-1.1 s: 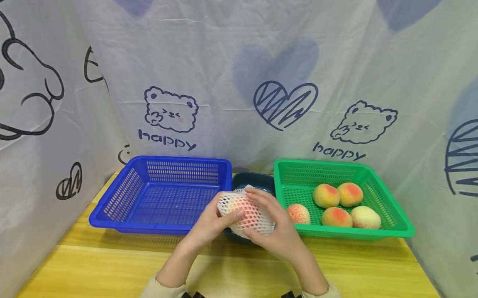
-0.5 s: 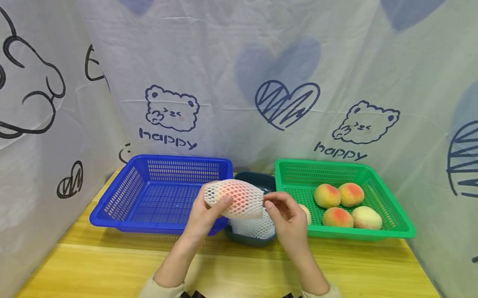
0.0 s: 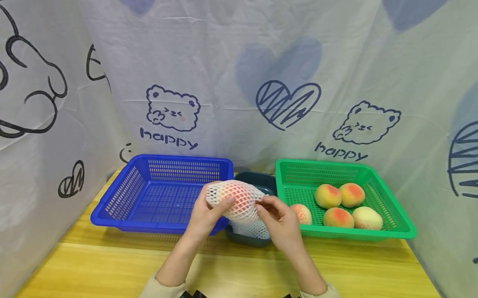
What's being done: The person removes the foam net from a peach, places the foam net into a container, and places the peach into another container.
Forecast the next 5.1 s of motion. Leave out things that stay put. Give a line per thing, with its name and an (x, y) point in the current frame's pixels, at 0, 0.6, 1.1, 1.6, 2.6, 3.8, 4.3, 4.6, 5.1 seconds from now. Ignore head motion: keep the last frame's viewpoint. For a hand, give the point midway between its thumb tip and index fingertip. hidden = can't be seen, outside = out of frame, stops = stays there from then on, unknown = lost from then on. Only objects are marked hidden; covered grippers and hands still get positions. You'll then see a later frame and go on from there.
white foam net sleeve: (236, 201) (239, 203) (243, 207) (245, 207) (244, 204) (236, 202) (241, 203) (248, 205) (265, 203)
pink and cream peach: (236, 200) (240, 202) (246, 205) (249, 207) (253, 205) (262, 202) (286, 195) (307, 191) (305, 191)
left hand: (229, 189) (234, 192) (241, 197) (242, 198) (237, 194) (229, 191) (230, 196) (237, 198) (249, 196)
right hand: (254, 203) (249, 203) (247, 206) (249, 207) (256, 203) (261, 196) (284, 188) (303, 184) (300, 181)

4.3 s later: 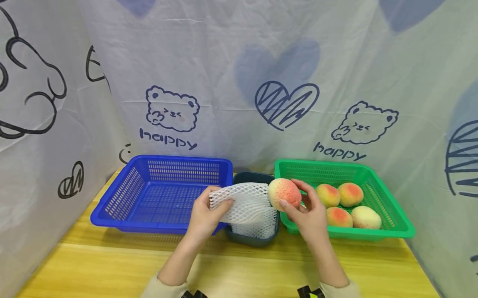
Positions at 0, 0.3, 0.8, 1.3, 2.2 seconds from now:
white foam net sleeve: (240, 203) (248, 205) (264, 203) (265, 190) (264, 195)
pink and cream peach: (285, 195) (305, 190) (304, 190) (302, 190) (295, 197)
left hand: (229, 196) (236, 197) (248, 196) (247, 188) (258, 198)
right hand: (283, 188) (302, 183) (299, 180) (298, 180) (295, 187)

